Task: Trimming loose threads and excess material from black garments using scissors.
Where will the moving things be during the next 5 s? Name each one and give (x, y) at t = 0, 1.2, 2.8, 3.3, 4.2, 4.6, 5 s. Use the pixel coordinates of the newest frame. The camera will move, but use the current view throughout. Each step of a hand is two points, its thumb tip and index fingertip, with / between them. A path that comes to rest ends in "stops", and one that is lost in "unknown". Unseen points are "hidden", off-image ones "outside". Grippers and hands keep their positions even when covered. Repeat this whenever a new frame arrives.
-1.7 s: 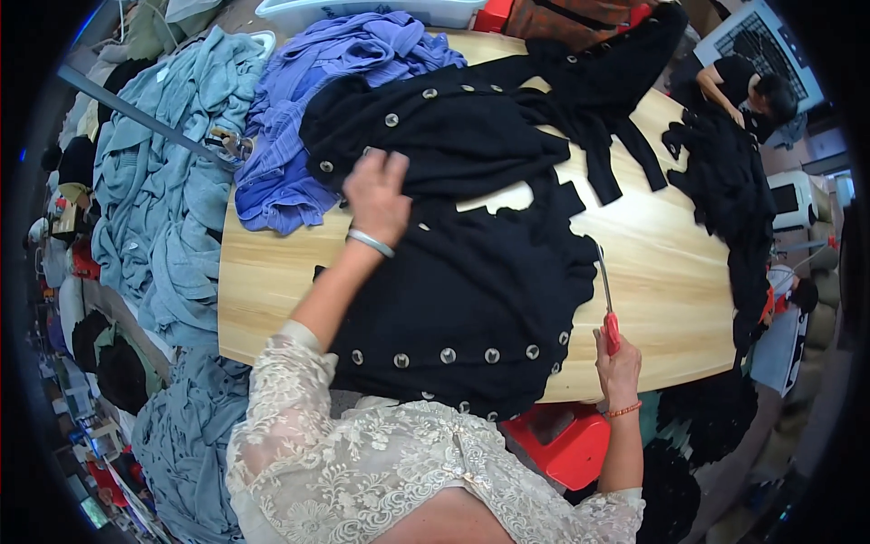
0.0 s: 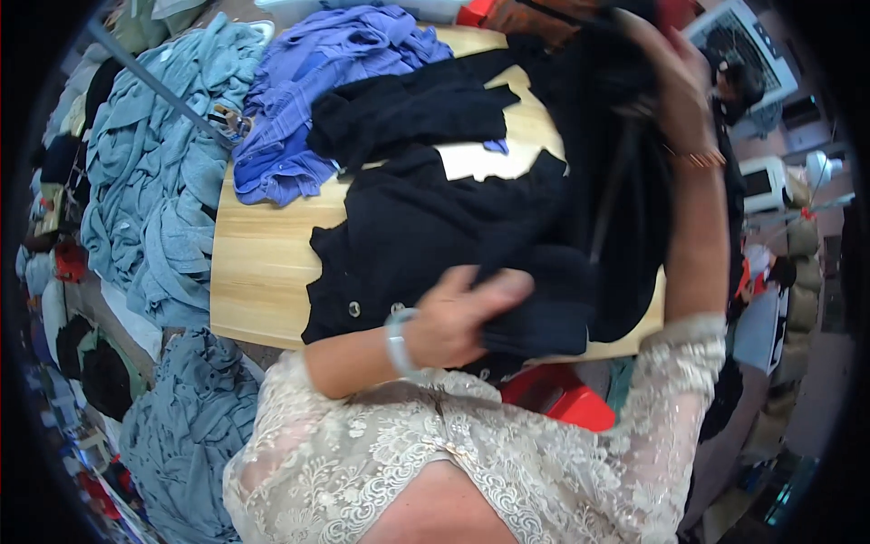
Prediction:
red-handled long-nozzle trimming tool: (672, 14) (577, 290) (522, 321) (526, 338) (467, 274) (525, 176) (448, 106)
black buttoned cardigan: (598, 231) (437, 245) (439, 255) (439, 255) (439, 255) (434, 252) (432, 250)
left hand: (518, 283)/(542, 266) (261, 333)/(255, 308) (526, 321)/(543, 288) (454, 323)/(445, 280) (312, 237)/(307, 229) (339, 202)/(330, 199) (421, 343)/(435, 332)
right hand: (642, 29)/(618, 11) (568, 322)/(566, 299) (543, 344)/(550, 334) (541, 359)/(548, 351) (477, 292)/(489, 290) (518, 202)/(523, 220) (434, 153)/(468, 146)

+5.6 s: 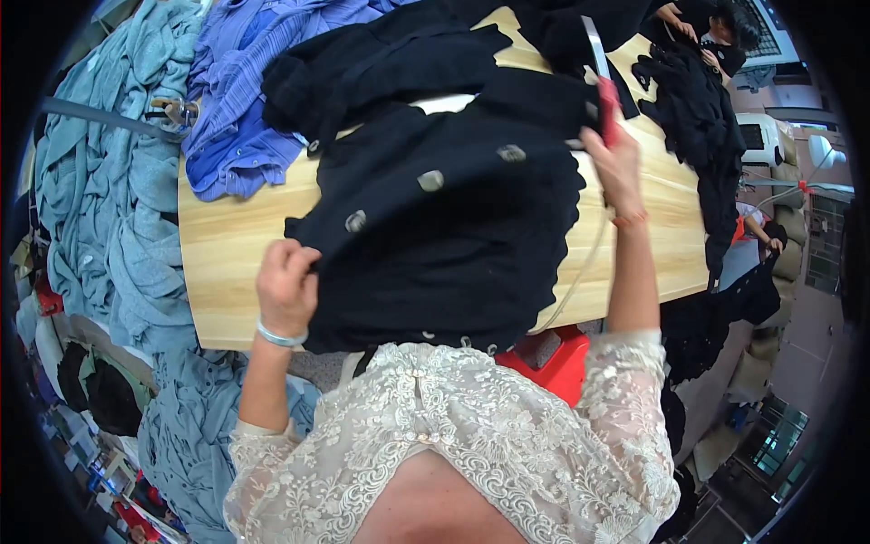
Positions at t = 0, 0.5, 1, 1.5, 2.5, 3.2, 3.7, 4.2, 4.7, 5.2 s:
red-handled long-nozzle trimming tool: (605, 84) (567, 295) (408, 326) (465, 328) (535, 328) (564, 335) (559, 334) (562, 327) (574, 326) (579, 324)
black buttoned cardigan: (442, 190) (441, 211) (448, 204) stops
left hand: (314, 274)/(321, 259) (340, 296)/(338, 282) (341, 298)/(336, 291) (391, 288)/(391, 281) (483, 273)/(491, 258) (524, 272)/(536, 256) (524, 267)/(525, 266) (520, 270)/(532, 257) (548, 262)/(556, 250) (545, 271)/(550, 267)
right hand: (585, 134)/(591, 143) (578, 316)/(585, 302) (451, 343)/(448, 326) (492, 347)/(492, 332) (545, 350)/(547, 340) (568, 355)/(571, 346) (565, 356)/(567, 346) (567, 348)/(570, 341) (575, 346)/(577, 339) (578, 344)/(582, 341)

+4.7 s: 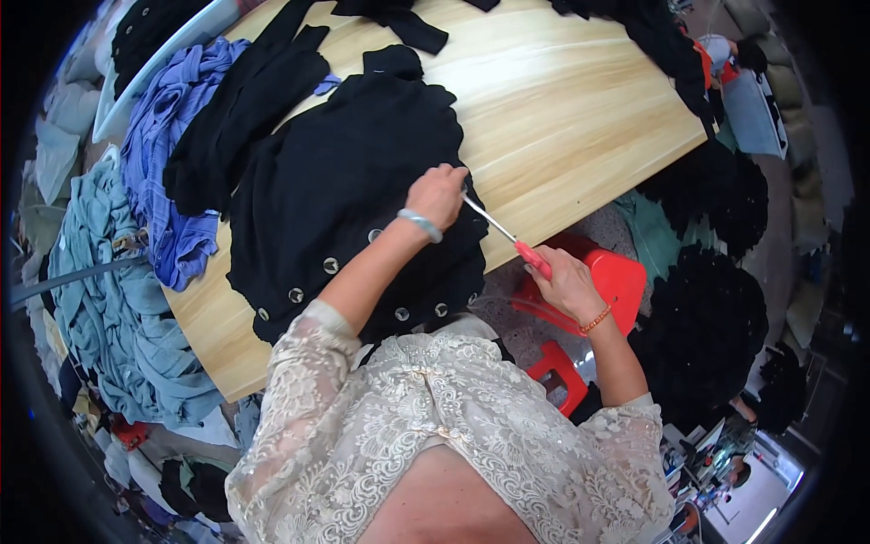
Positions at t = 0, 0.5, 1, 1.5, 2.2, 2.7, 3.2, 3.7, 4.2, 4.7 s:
red-handled long-nozzle trimming tool: (519, 246) (528, 241) (481, 135) (303, 67) (258, 140) outside hidden (304, 169) (492, 26) (489, 108)
black buttoned cardigan: (242, 116) (242, 116) (242, 116) (267, 155) (248, 146) (306, 92) (337, 34) (313, 174) (321, 192) (347, 201)
left hand: (456, 195)/(460, 178) (468, 205)/(472, 198) (245, 183)/(218, 173) (308, 233)/(313, 217) (274, 173)/(256, 153) (243, 151)/(244, 141) (152, 197)/(161, 125) (288, 246)/(292, 244) (203, 334)/(205, 306) (225, 349)/(226, 329)
right hand: (530, 268)/(532, 259) (536, 264)/(544, 257) (476, 163)/(495, 171) (309, 113)/(342, 99) (286, 179)/(280, 167) (385, 9)/(378, 10) outside (332, 222)/(322, 181) (506, 81)/(498, 63) (515, 156)/(523, 154)

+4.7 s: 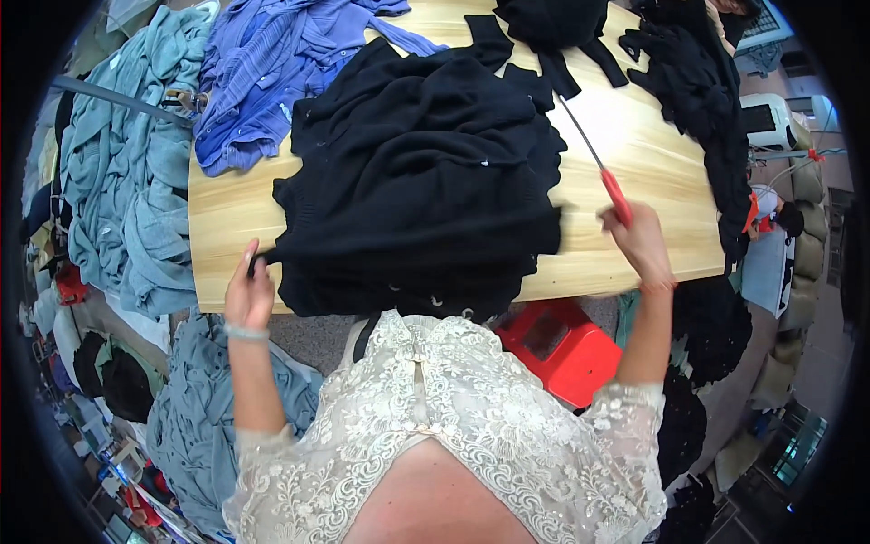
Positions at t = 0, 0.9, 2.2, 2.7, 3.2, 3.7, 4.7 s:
red-handled long-nozzle trimming tool: (606, 175) (551, 263) (382, 269) (376, 241) (460, 80) (396, 103) (583, 245)
left hand: (247, 254)/(255, 235) (508, 254)/(527, 220) (310, 225)/(306, 203) (277, 232)/(279, 223) (329, 107)/(331, 99) (413, 205)/(435, 189) (392, 255)/(393, 234)
right hand: (607, 222)/(610, 223) (572, 293)/(575, 284) (421, 285)/(420, 269) (408, 256)/(404, 240) (453, 111)/(467, 129) (413, 148)/(429, 128) (589, 273)/(599, 268)

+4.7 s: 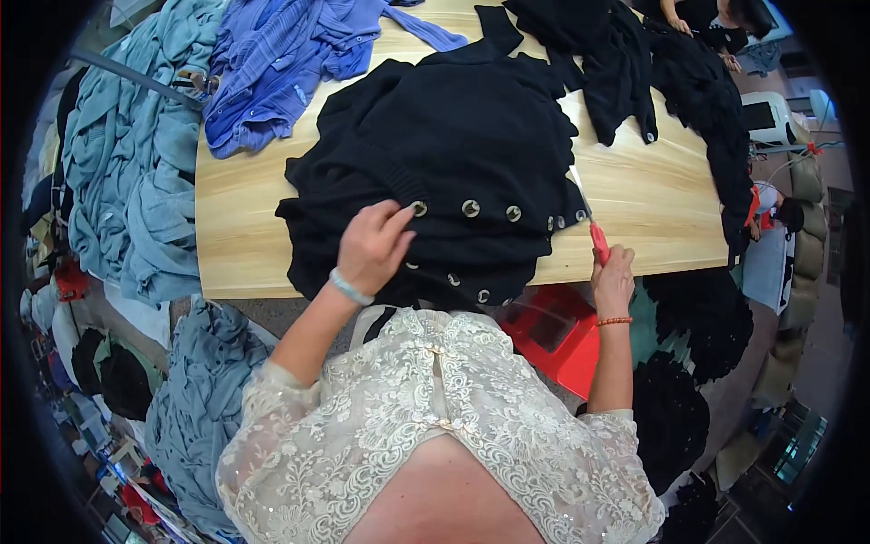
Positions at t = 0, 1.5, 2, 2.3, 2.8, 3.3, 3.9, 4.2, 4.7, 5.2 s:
red-handled long-nozzle trimming tool: (594, 227) (450, 263) (478, 277) (529, 289) (529, 299) (547, 304) (571, 293) (622, 223) (583, 111) (585, 204)
black buttoned cardigan: (618, 79) (618, 79) (618, 79) (618, 79) (618, 79) (618, 79) (618, 79) (618, 79) (622, 74) (621, 120)
left hand: (408, 233)/(411, 210) (376, 225)/(377, 215) (423, 234)/(427, 223) (482, 243)/(493, 226) (499, 244)/(509, 236) (513, 245)/(514, 242) (525, 253)/(531, 245) (532, 298)/(547, 276) (507, 246)/(521, 223) (566, 213)/(579, 191)
right hand: (601, 255)/(611, 250) (480, 287)/(482, 274) (498, 304)/(506, 294) (538, 312)/(544, 307) (537, 322)/(543, 317) (548, 330)/(555, 328) (562, 315)/(566, 322) (609, 230)/(605, 249) (590, 141)/(591, 142) (580, 225)/(581, 215)

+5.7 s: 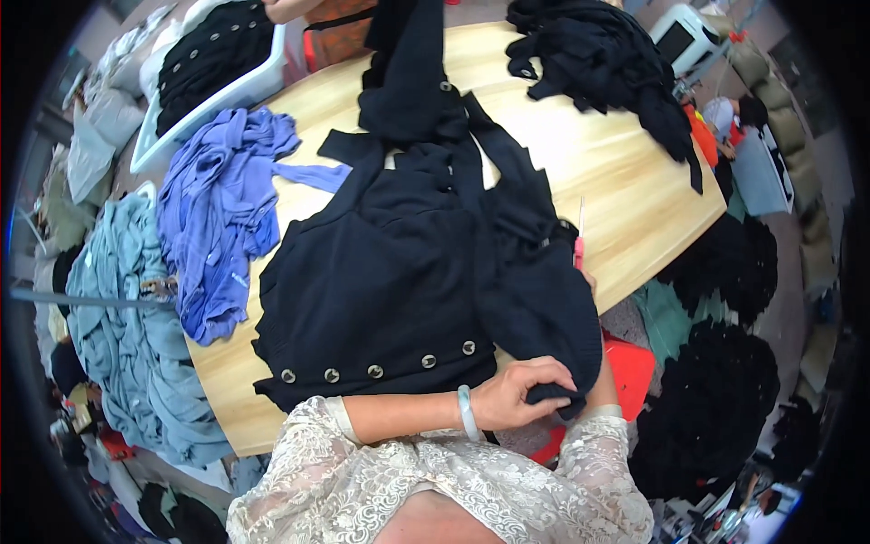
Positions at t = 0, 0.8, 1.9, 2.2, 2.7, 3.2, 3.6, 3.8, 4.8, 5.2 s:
red-handled long-nozzle trimming tool: (579, 248) (239, 194) (441, 237) (549, 275) (497, 244) (496, 285) (355, 346) (452, 290) (397, 310) (376, 320)
black buttoned cardigan: (537, 279) (332, 273) (338, 307) (347, 313) (360, 278) stops
left hand: (556, 399)/(567, 382) (297, 384)/(278, 369) (267, 465)/(242, 435) (231, 435)/(234, 425) (389, 342)/(378, 313) (453, 296)/(449, 260) (455, 296)/(449, 261) (453, 299)/(444, 264) (382, 324)/(353, 298) (380, 333)/(349, 310)
right hand: (573, 282)/(572, 278) (290, 248)/(289, 220) (483, 303)/(465, 271) (555, 325)/(541, 308) (526, 267)/(526, 243) (531, 303)/(529, 295) (412, 337)/(399, 322) (487, 311)/(485, 299) (440, 318)/(445, 310) (415, 329)/(418, 318)

